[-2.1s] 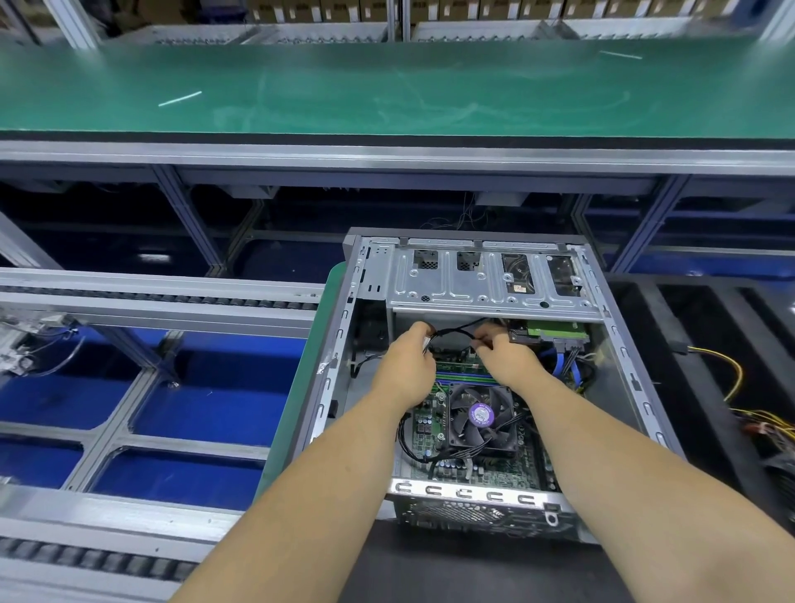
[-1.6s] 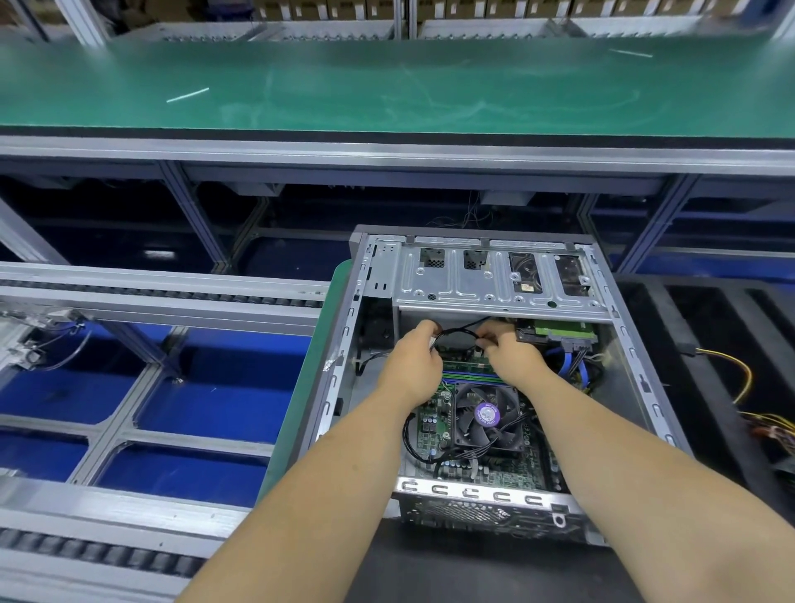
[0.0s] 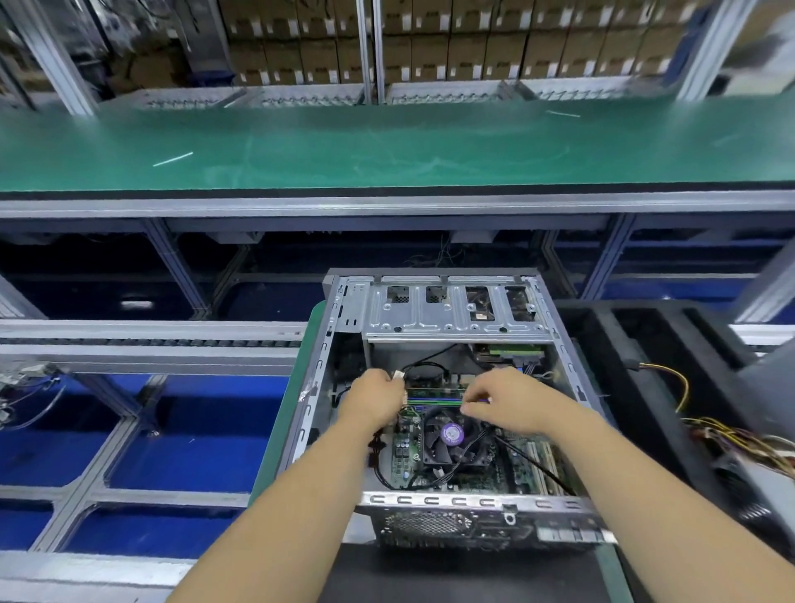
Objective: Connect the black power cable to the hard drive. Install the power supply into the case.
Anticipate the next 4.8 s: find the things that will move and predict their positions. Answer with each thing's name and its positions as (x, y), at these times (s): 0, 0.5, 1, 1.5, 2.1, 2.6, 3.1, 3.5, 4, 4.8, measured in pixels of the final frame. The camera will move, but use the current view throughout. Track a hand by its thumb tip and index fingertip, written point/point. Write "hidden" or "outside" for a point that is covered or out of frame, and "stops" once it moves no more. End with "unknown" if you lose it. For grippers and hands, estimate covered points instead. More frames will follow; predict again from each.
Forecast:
grey power supply unit: (758, 491) (758, 491) (758, 491) (758, 491) (758, 491) outside outside outside (564, 293) (401, 364)
multicoloured power supply wires: (733, 435) (733, 435) (733, 435) (733, 435) (733, 435) (741, 437) (751, 418) (746, 272) (533, 177) (419, 273)
left hand: (396, 377)/(391, 397) (390, 362)/(394, 361) (447, 374)/(453, 384) (544, 332)/(548, 328) (717, 436)/(706, 430) (727, 463)/(722, 460) (726, 446)/(719, 443) (701, 307)/(711, 324) (506, 239)/(479, 219) (352, 320)/(385, 330)
right hand: (459, 408)/(460, 415) (462, 419)/(472, 421) (490, 369)/(508, 399) (587, 323)/(578, 308) (713, 450)/(770, 411) (732, 492)/(776, 453) (743, 456)/(785, 428) (758, 319)/outside (537, 234)/(586, 169) (447, 303)/(450, 313)

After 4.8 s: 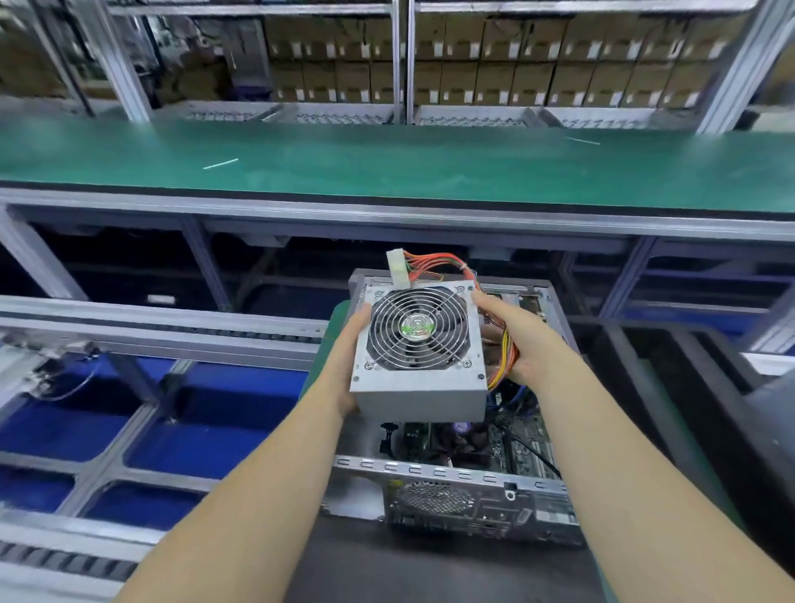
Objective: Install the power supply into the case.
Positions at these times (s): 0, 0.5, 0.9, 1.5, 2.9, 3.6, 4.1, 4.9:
grey power supply unit: (419, 349) (436, 365) (426, 366) (417, 359) (404, 352) (372, 389) (372, 384) (404, 387)
multicoloured power supply wires: (441, 265) (490, 291) (518, 297) (556, 295) (521, 371) stops
left hand: (377, 309)/(406, 321) (398, 332)/(390, 315) (404, 335)/(384, 305) (425, 333)/(370, 279) (401, 307)/(370, 279) (354, 338)/(369, 333) (369, 323)/(364, 330) (432, 315)/(428, 302)
right hand: (463, 300)/(465, 312) (497, 320)/(517, 342) (520, 313)/(522, 305) (531, 299)/(511, 316) (444, 311)/(454, 338) (407, 312)/(400, 330) (417, 322)/(382, 330) (444, 325)/(418, 344)

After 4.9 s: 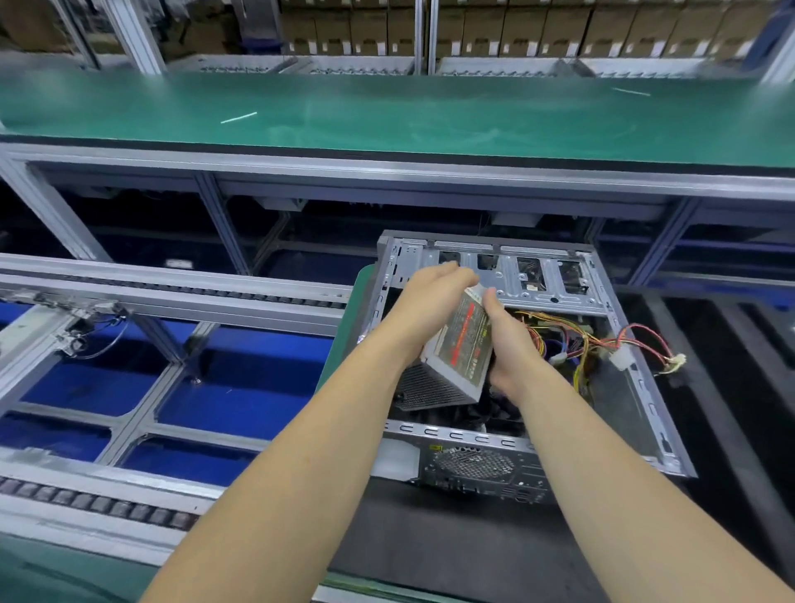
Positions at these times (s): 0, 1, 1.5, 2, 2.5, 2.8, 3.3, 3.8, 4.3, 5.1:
grey power supply unit: (448, 352) (423, 367) (434, 373) (418, 370) (415, 370) (415, 371) (415, 375) (406, 375) (406, 363) (403, 367)
black cable with white tag: hidden hidden hidden (448, 392) (442, 388) (442, 398) (518, 279) (481, 295) (451, 325) (447, 343)
left hand: (477, 277)/(469, 264) (411, 318)/(426, 306) (480, 366)/(454, 306) (448, 344)/(444, 315) (448, 345)/(441, 316) (446, 342)/(442, 311) (450, 351)/(441, 321) (444, 323)/(432, 317) (361, 289)/(368, 287) (389, 301)/(382, 295)
right hand: (483, 289)/(454, 309) (436, 327)/(450, 333) (477, 346)/(453, 332) (446, 415)/(476, 405) (443, 408)/(461, 407) (445, 400)/(471, 405) (539, 297)/(556, 318) (510, 304)/(536, 330) (407, 341)/(434, 303) (391, 342)/(429, 288)

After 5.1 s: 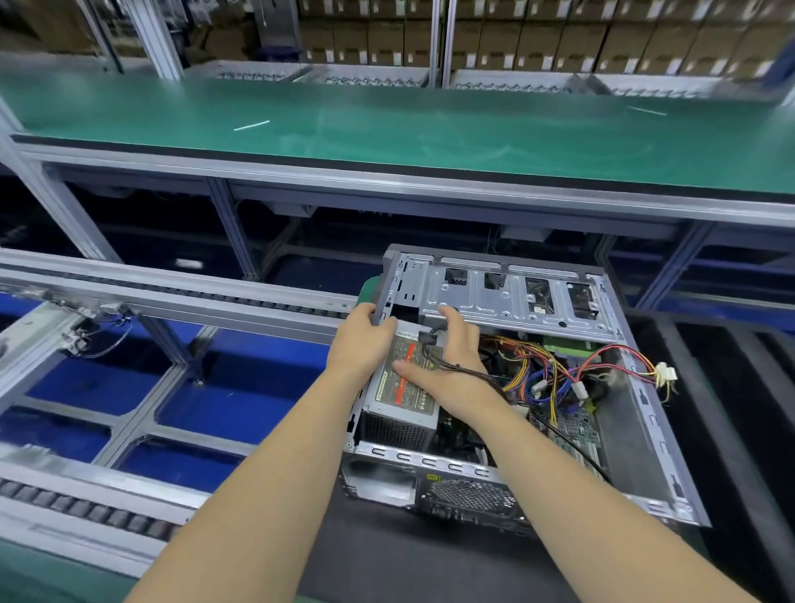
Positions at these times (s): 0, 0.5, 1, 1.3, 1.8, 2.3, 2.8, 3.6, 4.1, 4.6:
grey power supply unit: (404, 388) (402, 387) (397, 384) (395, 386) (396, 386) (397, 397) (395, 407) stops
black cable with white tag: (450, 366) (448, 371) (443, 369) (441, 367) (440, 364) (445, 370) (451, 373) (456, 364) (453, 360) (458, 337)
left hand: (392, 319)/(385, 312) (389, 322)/(379, 307) (375, 306)/(385, 321) (380, 302)/(384, 318) (390, 300)/(384, 315) (392, 298)/(385, 315) (391, 299)/(386, 309) (390, 304)/(392, 314) (382, 316)/(391, 312) (382, 309)/(389, 310)
right hand: (392, 363)/(434, 308) (403, 372)/(448, 340) (411, 337)/(428, 342) (412, 332)/(434, 345) (412, 326)/(418, 341) (408, 345)/(414, 358) (409, 341)/(407, 358) (411, 333)/(404, 360) (381, 379)/(376, 371) (384, 368)/(392, 356)

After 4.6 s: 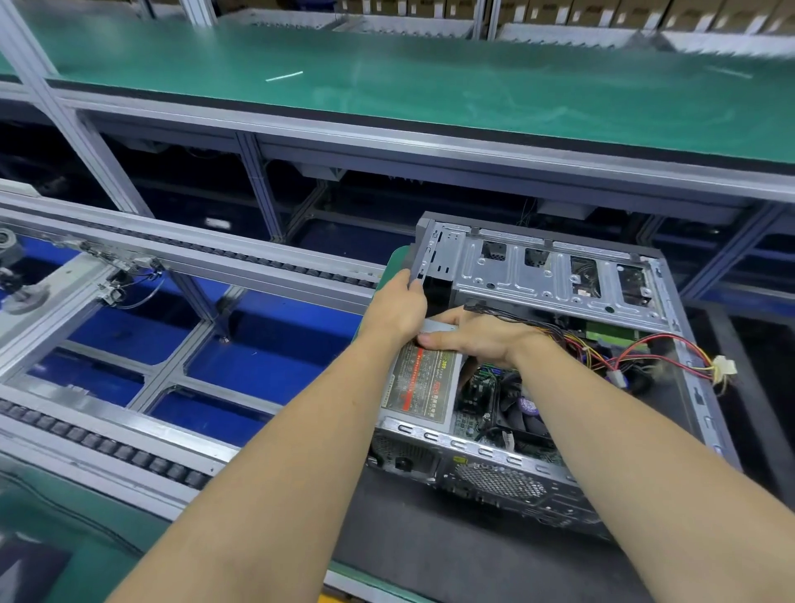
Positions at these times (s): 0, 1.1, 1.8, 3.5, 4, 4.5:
black cable with white tag: (494, 315) (512, 354) (496, 359) (504, 363) stops
left hand: (414, 280)/(421, 281) (419, 273)/(423, 285) (416, 291)/(419, 293) (435, 462)/(367, 447) (481, 465)/(344, 430) (474, 465)/(339, 438)
right hand: (414, 341)/(421, 330) (431, 331)/(420, 341) (431, 323)/(425, 331) (435, 325)/(435, 349) unknown

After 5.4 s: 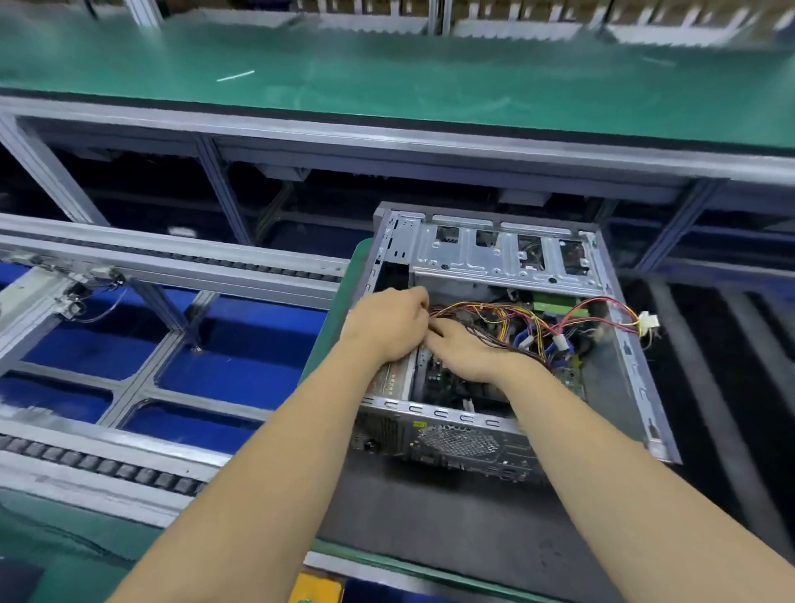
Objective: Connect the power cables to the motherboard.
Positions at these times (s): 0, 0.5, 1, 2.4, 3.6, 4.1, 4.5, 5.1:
grey power supply unit: (391, 370) (397, 362) (403, 361) (413, 342) stops
black cable with white tag: (484, 339) (441, 345) (441, 345) (463, 330) stops
multicoloured power supply wires: (528, 323) (528, 323) (528, 323) (581, 310) (535, 280) (507, 281) (445, 275) (426, 271)
left hand: (414, 308)/(420, 313) (417, 303)/(419, 311) (419, 302)/(420, 310) (533, 329)/(548, 301) (465, 299)/(471, 300) (459, 285)/(436, 295) (382, 232)/(404, 256) (294, 239)/(324, 248)
right hand: (418, 330)/(424, 345) (492, 277)/(485, 290) (440, 380)/(446, 357) (596, 286)/(617, 286) (549, 264)/(525, 280) (524, 282)/(516, 279) (478, 317)/(484, 301) (476, 292)/(475, 295)

